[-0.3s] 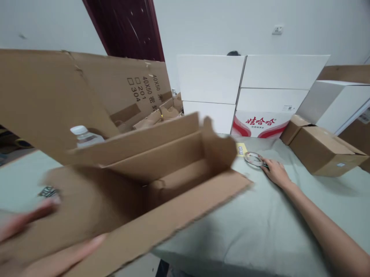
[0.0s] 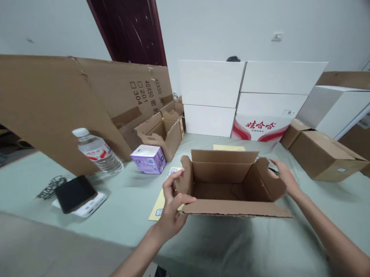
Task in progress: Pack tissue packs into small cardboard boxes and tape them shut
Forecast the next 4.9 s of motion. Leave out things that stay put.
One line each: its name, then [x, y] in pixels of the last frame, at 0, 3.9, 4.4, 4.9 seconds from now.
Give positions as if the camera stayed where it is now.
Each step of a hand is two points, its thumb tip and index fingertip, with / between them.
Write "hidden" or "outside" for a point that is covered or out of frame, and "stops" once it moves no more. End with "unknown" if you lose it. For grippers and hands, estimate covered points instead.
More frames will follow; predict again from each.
small brown cardboard box: [231, 187] [241, 215] [225, 195] [211, 185]
left hand: [190, 199]/[195, 201] [223, 148]/[221, 147] [201, 225]/[202, 209] [181, 201]/[178, 205]
right hand: [266, 166]/[267, 160] [286, 197]/[289, 184] [298, 188]/[274, 183] [261, 216]/[253, 199]

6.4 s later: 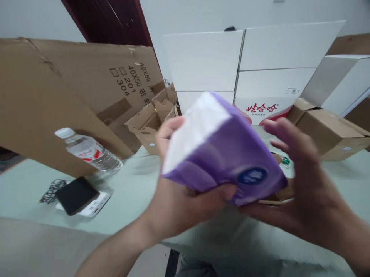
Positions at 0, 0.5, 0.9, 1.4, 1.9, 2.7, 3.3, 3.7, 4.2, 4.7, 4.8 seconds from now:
small brown cardboard box: [279, 185] [231, 180] [230, 183] [233, 181] [235, 186] [234, 182] [237, 187] stops
purple tissue pack: [223, 150] [232, 180] [232, 180] hidden hidden hidden hidden hidden hidden hidden hidden
roll of clear tape: [258, 147] [258, 147] [258, 147] [258, 147] [257, 147] [250, 182] [240, 183] [245, 183] [249, 176] stops
left hand: [242, 178]/[191, 125] [184, 189]/[171, 156] [199, 205]/[192, 180] [199, 178]/[208, 168] [204, 185]/[210, 172] [233, 190]/[241, 159] [230, 182]/[232, 181] [218, 185]/[232, 181] [232, 169]/[238, 171] [226, 171]/[232, 160] [225, 171]/[230, 161]
right hand: [238, 198]/[272, 121] [270, 180]/[258, 153] [264, 175]/[259, 154] [265, 182]/[256, 179] [260, 153]/[259, 150] [244, 178]/[245, 179] [260, 193]/[254, 188] [266, 180]/[254, 175] [260, 174]/[252, 172] [257, 163]/[248, 165] [256, 161]/[247, 166]

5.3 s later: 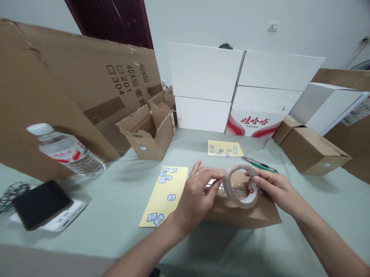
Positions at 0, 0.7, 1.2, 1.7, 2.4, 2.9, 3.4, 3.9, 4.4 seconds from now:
roll of clear tape: [242, 186] [245, 182] [262, 187] [253, 189] [242, 187] [251, 187] [243, 184] [252, 187] [256, 187]
green utility knife: [262, 165] [262, 165] [262, 165] [262, 165] [262, 165] [262, 165] [262, 165] [260, 154] [235, 170]
left hand: [218, 180]/[224, 181] [217, 176]/[216, 181] [215, 181]/[215, 185] [220, 180]/[219, 188] [219, 183]/[219, 181] [224, 198]/[232, 191] [232, 185]/[235, 181] [236, 187]/[238, 177] [239, 187]/[238, 178]
right hand: [251, 176]/[244, 183] [262, 182]/[250, 171] [276, 184]/[272, 191] [257, 185]/[266, 196] [232, 181]/[248, 189] [253, 180]/[249, 172] [265, 154]/[262, 151] [263, 155]/[259, 149] [244, 159]/[234, 160]

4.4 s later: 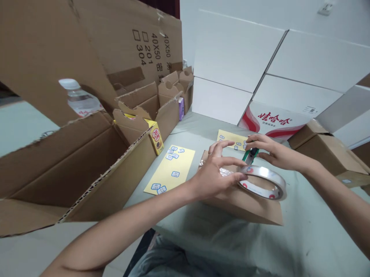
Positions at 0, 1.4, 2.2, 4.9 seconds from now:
small brown cardboard box: [242, 194] [244, 192] [235, 189] [349, 181]
roll of clear tape: [261, 182] [248, 155] [248, 157] [224, 179]
green utility knife: [250, 155] [252, 162] [278, 170] [278, 170]
left hand: [246, 177]/[247, 168] [238, 143]/[235, 154] [205, 168]/[210, 159] unknown
right hand: [256, 152]/[245, 151] [261, 157]/[257, 152] [274, 167]/[267, 156] [221, 193]/[218, 180]

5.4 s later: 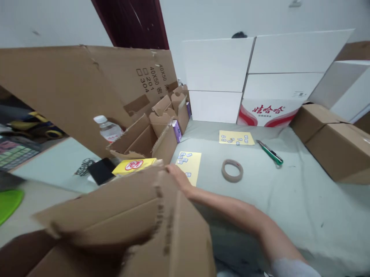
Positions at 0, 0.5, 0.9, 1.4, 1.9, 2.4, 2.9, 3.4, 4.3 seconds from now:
roll of clear tape: [232, 170] [232, 167] [231, 164] [231, 160] [247, 137] [247, 137] [247, 137] [253, 146] [239, 146]
small brown cardboard box: hidden [235, 190] [234, 204] [230, 198] [235, 166] [232, 160] [233, 161] [234, 163] [229, 163]
yellow snack box: [136, 166] [339, 103] [238, 195] [233, 202] [233, 202] hidden hidden hidden hidden
right hand: [158, 176]/[162, 169] [355, 135]/[349, 123] [256, 190]/[241, 179] [233, 164]/[229, 157] [269, 154]/[267, 143] [266, 162]/[256, 161] [257, 166]/[253, 165] [256, 155]/[256, 152] [263, 140]/[256, 152]

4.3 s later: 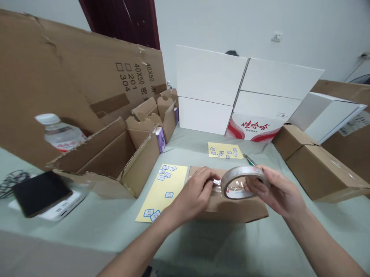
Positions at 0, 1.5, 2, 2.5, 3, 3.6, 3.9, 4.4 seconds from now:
roll of clear tape: [244, 182] [234, 193] [238, 197] [233, 201] [235, 207] [240, 206] [237, 186] [249, 194]
small brown cardboard box: [227, 198] [222, 202] [224, 203] stops
left hand: [211, 181]/[219, 185] [214, 192]/[218, 198] [218, 193]/[215, 199] [221, 181]/[223, 191] [214, 188]/[222, 189] [215, 189]/[217, 193] [213, 178]/[212, 182] [210, 180]/[208, 183]
right hand: [264, 169]/[255, 181] [239, 198]/[234, 180] [246, 194]/[241, 184] [241, 195]/[230, 184] [234, 185]/[226, 180] [250, 172]/[231, 164] [253, 183]/[240, 169] [259, 189]/[263, 203]

